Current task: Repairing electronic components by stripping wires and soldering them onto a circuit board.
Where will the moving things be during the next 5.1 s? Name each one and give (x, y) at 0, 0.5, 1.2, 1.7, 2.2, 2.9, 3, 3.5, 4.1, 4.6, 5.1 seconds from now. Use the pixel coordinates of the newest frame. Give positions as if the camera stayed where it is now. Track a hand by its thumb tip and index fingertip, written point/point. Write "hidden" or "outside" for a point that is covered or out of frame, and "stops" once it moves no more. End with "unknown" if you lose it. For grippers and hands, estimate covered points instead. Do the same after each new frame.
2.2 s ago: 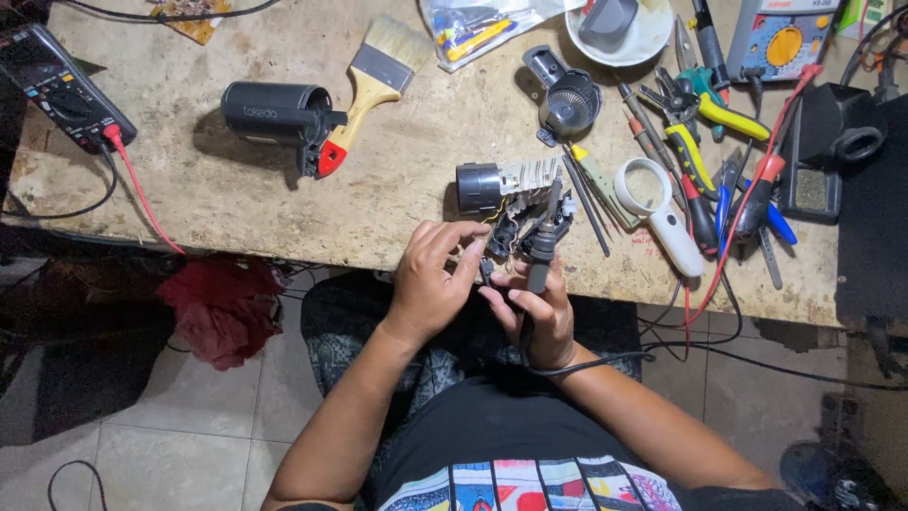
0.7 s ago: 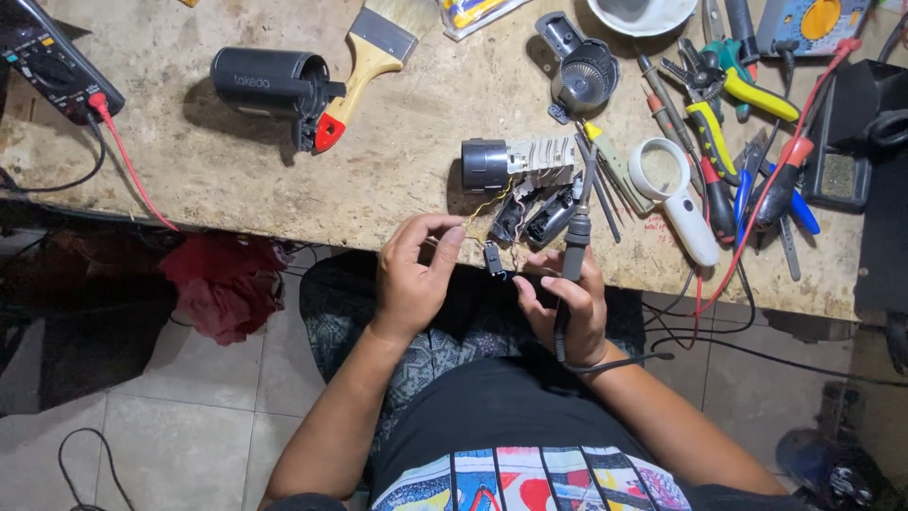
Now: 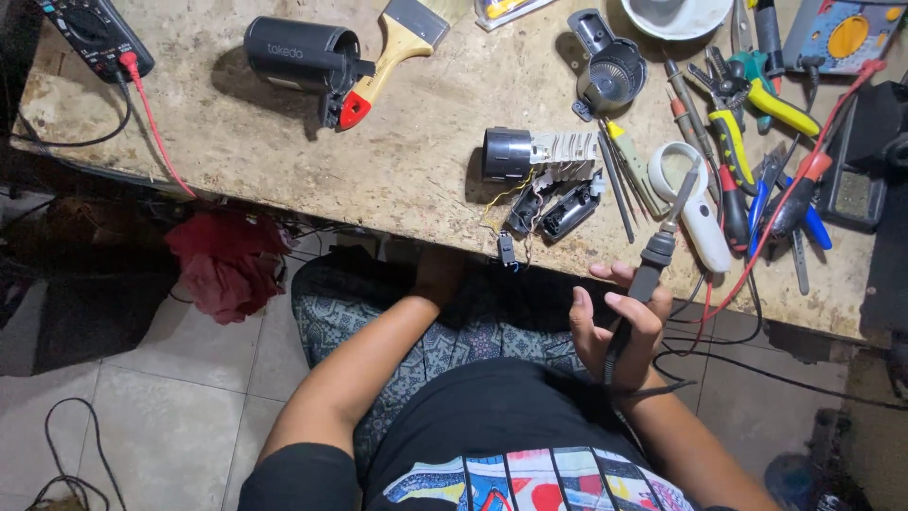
soldering iron with dark grey handle: (655, 255) (635, 276) (592, 284) (591, 260) (592, 182) (631, 245) (632, 257) (662, 254) (657, 280) (605, 278) (579, 260)
thin piece of solder wire: hidden hidden (485, 295) (515, 278) (457, 230) (486, 251) (491, 255) (517, 273) (495, 263) (480, 245) (476, 244)
left hand: (466, 268)/(470, 257) (473, 308)/(467, 305) (402, 275)/(419, 291) (509, 283)/(469, 309) (508, 258)/(468, 255) (453, 251)/(456, 272) (456, 252)/(469, 260) (502, 279)/(499, 273) (478, 274)/(473, 270) (477, 249)/(468, 257) (477, 246)/(468, 256)
right hand: (580, 294)/(611, 302) (569, 314)/(599, 319) (550, 323)/(564, 330) (552, 297)/(560, 306) (524, 236)/(558, 225) (612, 299)/(633, 268) (624, 303)/(650, 275) (654, 300)/(683, 270) (675, 322)/(685, 289) (632, 287)/(625, 274) (601, 262)/(591, 249)

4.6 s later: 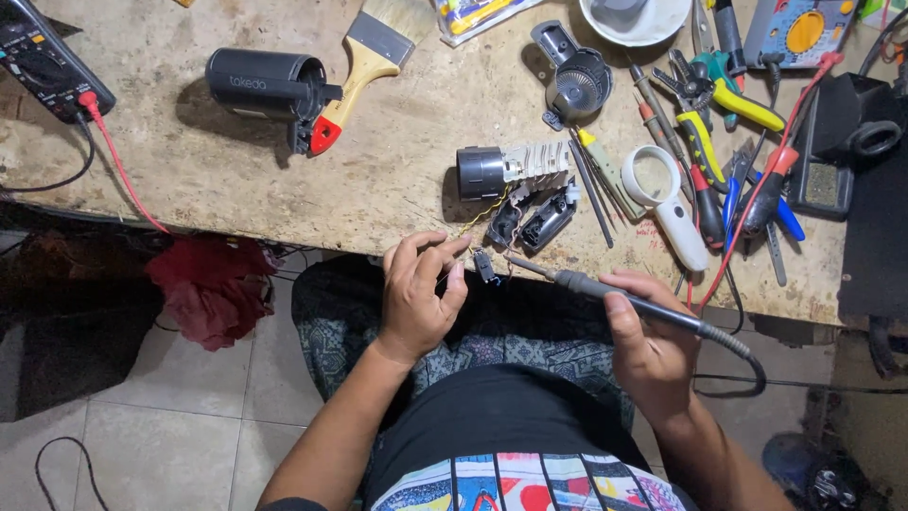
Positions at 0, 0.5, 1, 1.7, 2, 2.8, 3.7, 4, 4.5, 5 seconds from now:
soldering iron with dark grey handle: (589, 287) (563, 270) (560, 268) (561, 270) (562, 269) (581, 282) (670, 283) (674, 291) (648, 293) (611, 301)
left hand: (460, 266)/(452, 275) (459, 262)/(451, 273) (460, 260)/(452, 271) (462, 260)/(456, 269) (462, 260)/(457, 266) (460, 258)/(454, 269) (462, 268)/(459, 264) (521, 244)/(522, 233) (492, 243)/(496, 227) (488, 237)/(492, 227)
right hand: (616, 295)/(609, 281) (584, 271)/(574, 258) (584, 267)/(574, 254) (582, 271)/(572, 256) (582, 272)/(571, 256) (605, 288)/(599, 273) (679, 334)/(690, 304) (685, 345)/(693, 314) (666, 339)/(670, 310) (633, 331)/(636, 305)

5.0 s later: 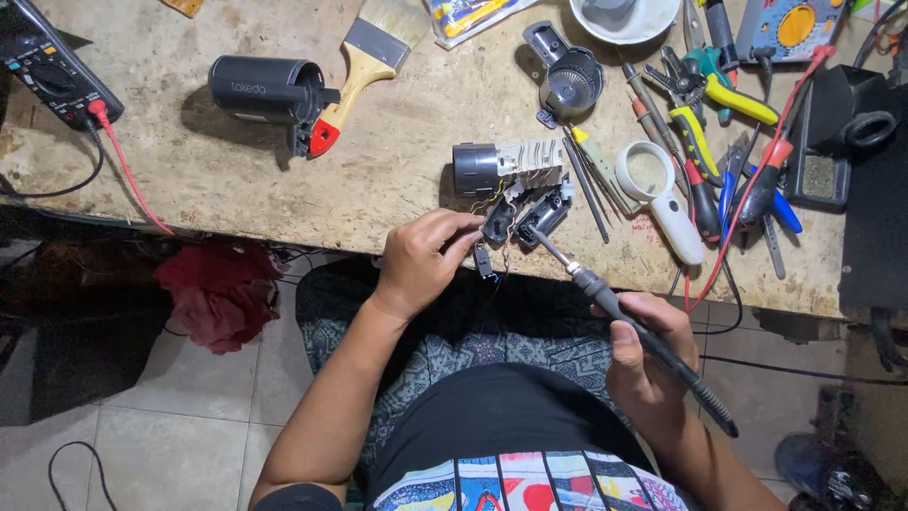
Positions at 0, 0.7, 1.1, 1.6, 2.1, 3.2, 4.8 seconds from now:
soldering iron with dark grey handle: (599, 292) (560, 257) (551, 250) (550, 248) (551, 251) (798, 263) (876, 139)
right hand: (620, 321)/(623, 296) (579, 252)/(578, 253) (565, 241)/(563, 247) (560, 240)/(558, 247) (563, 241)/(561, 246) (861, 285)/(845, 282) unknown

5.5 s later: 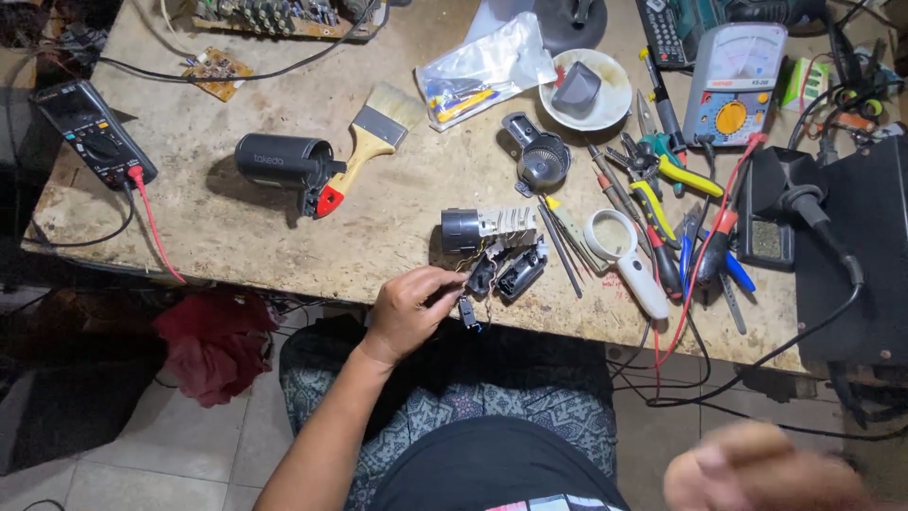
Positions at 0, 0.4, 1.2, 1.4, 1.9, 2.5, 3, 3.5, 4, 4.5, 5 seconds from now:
hair dryer heater and motor assembly with wired switch and handle: (488, 226) (487, 226) (491, 212) (493, 216) (482, 224) (454, 274) (415, 208) (434, 116) (473, 91) (488, 112) (492, 118)
left hand: (459, 292)/(464, 278) (460, 289)/(467, 279) (468, 255)/(469, 236) (487, 233)/(489, 187) (471, 255)/(471, 200) (458, 311)/(447, 245) (428, 243)/(394, 189) (440, 120)/(417, 113) (486, 116)/(472, 88) (491, 140)/(466, 97) (497, 147)/(469, 103)
right hand: outside/(725, 494) (538, 305)/(543, 292) (530, 299)/(530, 291) (532, 300)/(534, 287) (521, 290)/(523, 269) (487, 337)/(479, 316) (476, 279)/(473, 278) (486, 149)/(477, 158) (512, 138)/(503, 134) (512, 137)/(505, 136) (516, 138)/(512, 135)

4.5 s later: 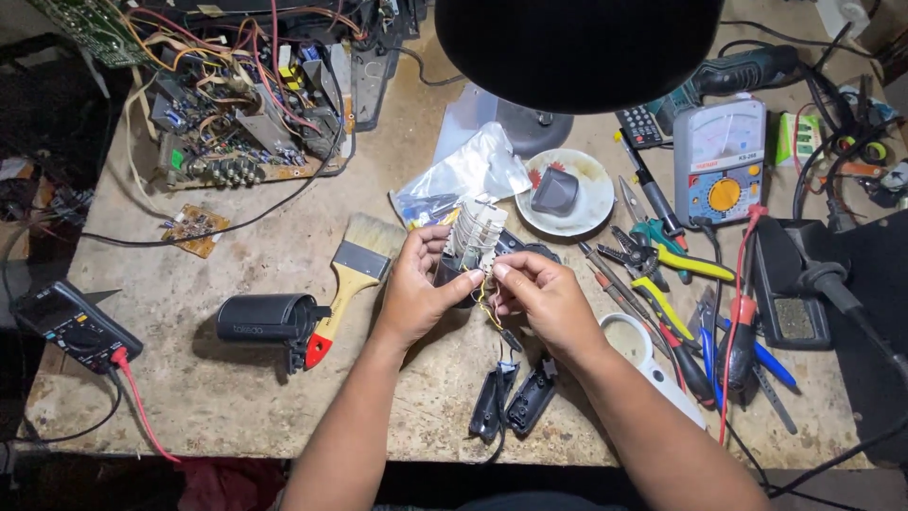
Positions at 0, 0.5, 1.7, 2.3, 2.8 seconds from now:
hair dryer heater and motor assembly with wired switch and handle: (470, 247) (474, 252) (487, 250) stops
left hand: (477, 276)/(444, 230) (484, 283)/(448, 236) (490, 281)/(459, 231) (492, 286)/(468, 234) (492, 287)/(468, 236)

